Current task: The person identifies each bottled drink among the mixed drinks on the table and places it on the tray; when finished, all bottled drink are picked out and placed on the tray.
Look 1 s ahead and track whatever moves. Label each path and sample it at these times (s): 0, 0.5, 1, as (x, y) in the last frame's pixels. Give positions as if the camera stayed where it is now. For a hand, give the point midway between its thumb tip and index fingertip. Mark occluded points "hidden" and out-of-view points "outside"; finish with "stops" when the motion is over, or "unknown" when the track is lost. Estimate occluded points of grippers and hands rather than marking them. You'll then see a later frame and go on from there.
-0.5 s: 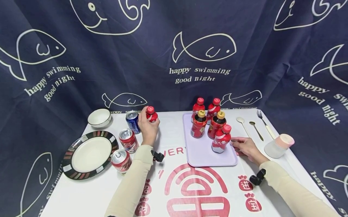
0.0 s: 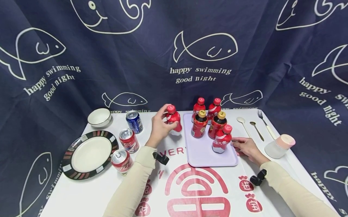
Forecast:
red bottle with red cap: (174, 119) (197, 135) (199, 137)
left hand: (177, 114) (203, 128) (207, 131)

